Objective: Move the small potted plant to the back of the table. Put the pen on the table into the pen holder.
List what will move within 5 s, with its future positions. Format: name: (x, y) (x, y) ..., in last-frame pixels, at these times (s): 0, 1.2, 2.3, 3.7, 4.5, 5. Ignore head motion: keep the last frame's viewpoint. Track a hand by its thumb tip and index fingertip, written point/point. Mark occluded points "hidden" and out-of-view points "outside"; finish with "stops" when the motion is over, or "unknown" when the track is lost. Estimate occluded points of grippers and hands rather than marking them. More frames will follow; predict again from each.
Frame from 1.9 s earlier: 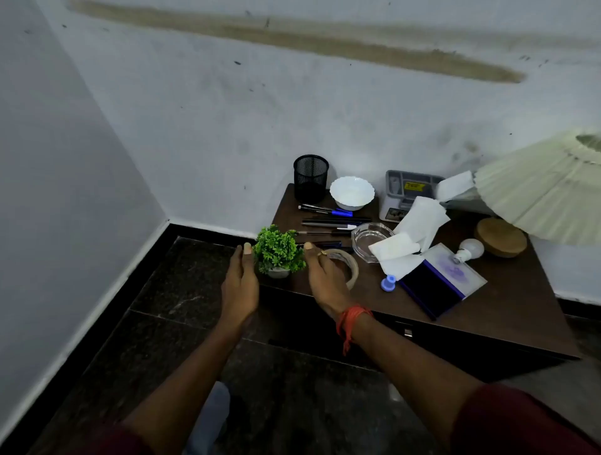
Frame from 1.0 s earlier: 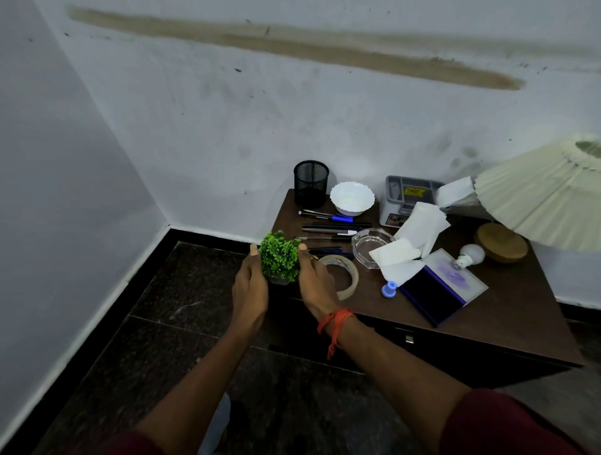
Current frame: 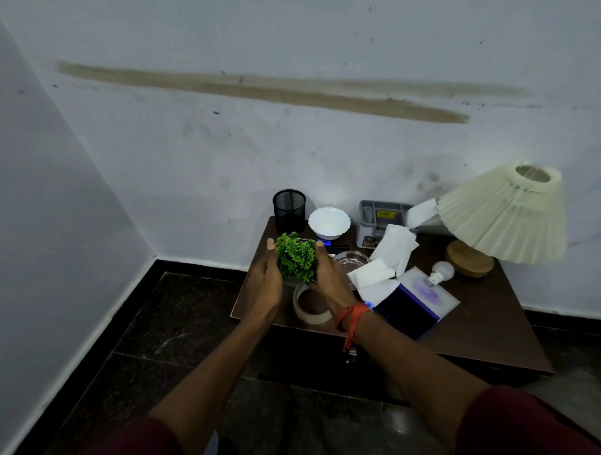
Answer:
small green potted plant: (296, 258) (329, 209) stops
dark blue pens: (307, 274) (307, 274) (307, 274) (307, 274) (302, 273) (295, 255)
left hand: (272, 237)/(284, 246) (315, 186)/(321, 204) (285, 191)/(299, 216) (300, 245)/(292, 277) (289, 276)/(282, 279) (286, 267)/(283, 261)
right hand: (313, 239)/(296, 262) (345, 192)/(338, 212) (337, 196)/(327, 215) (294, 259)/(278, 265) (293, 266)/(280, 274) (290, 253)/(276, 270)

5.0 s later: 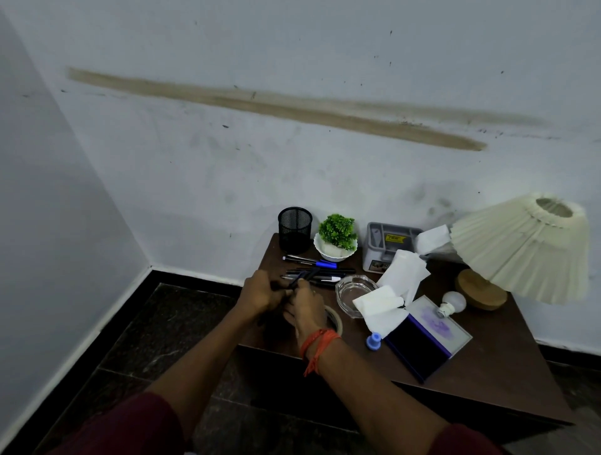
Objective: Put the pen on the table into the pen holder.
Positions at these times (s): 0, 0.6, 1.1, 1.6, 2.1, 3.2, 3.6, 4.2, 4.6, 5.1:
dark blue pens: (300, 279) (309, 200) (307, 186) (302, 206) (305, 223) (308, 216) stops
white and black pens: (317, 279) (317, 279) (317, 279) (317, 279) (317, 279) (328, 272) (314, 280) (305, 279) (303, 264) (303, 207)
left hand: (290, 291)/(287, 284) (303, 220)/(302, 209) (303, 200)/(303, 190) (294, 221)/(299, 209) (295, 225)/(292, 213) (317, 278)/(323, 273) (307, 280)/(309, 278) (301, 283)/(306, 279) (303, 266)/(299, 259) (305, 211)/(300, 204)
right hand: (295, 277)/(279, 294) (302, 218)/(304, 206) (306, 199)/(308, 184) (296, 219)/(293, 212) (307, 225)/(305, 220) (317, 282)/(312, 274) (313, 279)/(305, 274) (311, 280)/(305, 280) (309, 267)/(306, 260) (305, 217)/(303, 201)

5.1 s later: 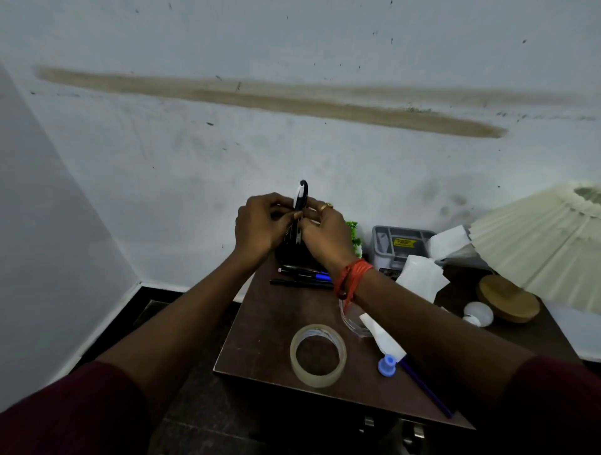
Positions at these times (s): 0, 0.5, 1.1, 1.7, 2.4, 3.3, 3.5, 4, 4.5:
white and black pens: (298, 208) (292, 206) (292, 227) (304, 227) stops
pen with bright blue cap: (306, 273) (306, 273) (306, 273) (306, 273) (306, 273) (312, 278) (310, 279) (303, 273) (298, 219)
left hand: (300, 213)/(295, 206) (294, 211)/(290, 202) (292, 228)/(293, 216) (294, 235)/(294, 226) (315, 275)/(321, 268) (300, 285)/(308, 280) (297, 287)/(306, 282) (291, 280)/(298, 272) (294, 230)/(294, 223)
right hand: (300, 220)/(298, 201) (296, 222)/(294, 200) (294, 233)/(296, 215) (313, 259)/(314, 246) (311, 291)/(307, 281) (302, 290)/(298, 281) (299, 290)/(294, 280) (294, 287)/(290, 277) (294, 230)/(291, 239)

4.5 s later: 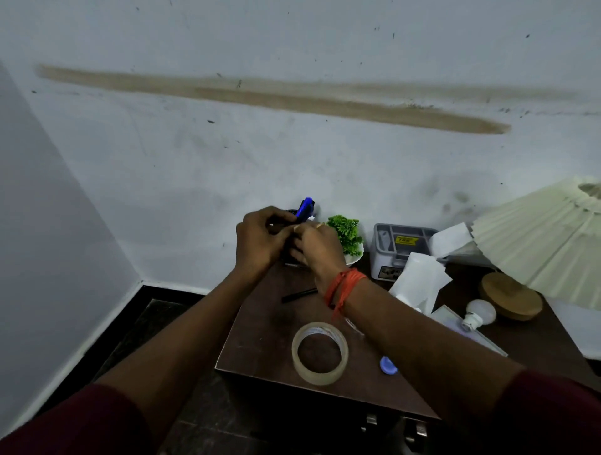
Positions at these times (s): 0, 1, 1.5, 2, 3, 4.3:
black pens: (302, 295) (302, 295) (302, 295) (302, 295) (325, 279) (302, 287)
left hand: (295, 227)/(295, 221) (293, 215)/(294, 198) (293, 224)/(293, 209) (292, 250)/(289, 239) (310, 281)/(312, 274) (299, 289)/(302, 285)
right hand: (296, 228)/(293, 237) (292, 222)/(291, 206) (296, 227)/(298, 214) (308, 261)/(302, 255) (311, 284)/(305, 279) (307, 290)/(300, 286)

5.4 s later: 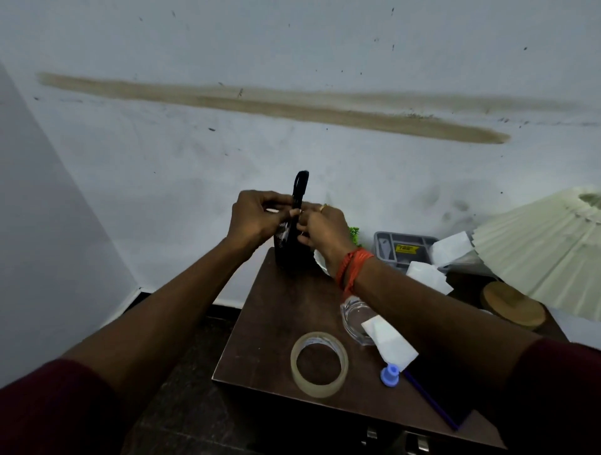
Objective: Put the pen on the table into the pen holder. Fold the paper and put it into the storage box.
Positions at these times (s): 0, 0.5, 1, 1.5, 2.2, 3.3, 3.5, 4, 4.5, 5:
black pens: (297, 199) (293, 183) (292, 209) (296, 220) stops
small white paper: (390, 341) (390, 341) (390, 341) (390, 341) (390, 341) (390, 341) (390, 341) (401, 338) (410, 343) (397, 338)
loose white paper sheets: (428, 278) (428, 278) (428, 278) (428, 278) (428, 278) (428, 278) (428, 278) (428, 278) (434, 296) (430, 299)
left hand: (298, 213)/(294, 202) (296, 188)/(293, 177) (290, 216)/(290, 205) (292, 218)/(285, 208) (291, 239)/(285, 228) (385, 305)/(380, 300) (388, 308)/(385, 302) (409, 327)/(395, 313) (418, 327)/(413, 314) (408, 320)/(401, 304)
right hand: (295, 217)/(287, 212) (294, 198)/(283, 189) (294, 215)/(287, 212) (299, 220)/(295, 224) (329, 246)/(321, 247) (458, 325)/(447, 317) (457, 330)/(448, 318) (454, 339)/(444, 333) (453, 343)/(442, 335) (430, 343)/(411, 340)

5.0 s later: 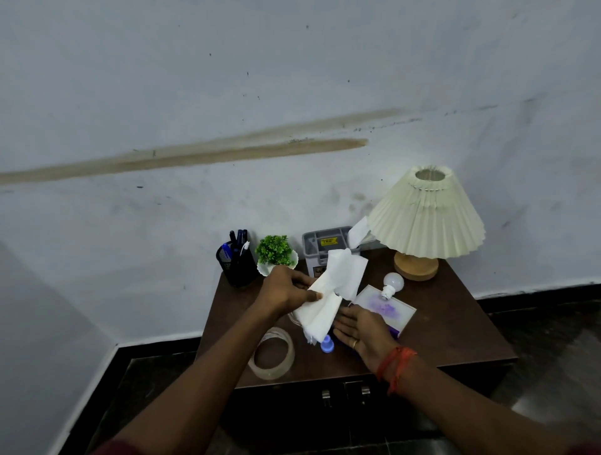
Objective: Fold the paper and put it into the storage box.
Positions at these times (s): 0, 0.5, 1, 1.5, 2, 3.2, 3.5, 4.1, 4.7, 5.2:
small white paper: (318, 312) (305, 322) (302, 339) (305, 345) (298, 341) (311, 223) (313, 226) (311, 234) (311, 243) (311, 243)
loose white paper sheets: (342, 276) (335, 282) (338, 290) stops
left hand: (320, 296)/(316, 286) (301, 303)/(300, 294) (308, 314)/(305, 320) (315, 340)/(310, 333) (301, 340)/(297, 331) (316, 227)/(311, 224) (308, 246)/(310, 230) (308, 253)/(306, 235) (305, 261)/(301, 244) (323, 291)/(317, 279)
right hand: (345, 309)/(334, 311) (329, 308)/(312, 316) (324, 325)/(310, 329) (320, 332)/(309, 330) (320, 338)/(310, 328) (316, 230)/(315, 212) (320, 231)/(310, 218) (319, 241)/(311, 233) (329, 239)/(322, 238) (370, 269)/(356, 267)

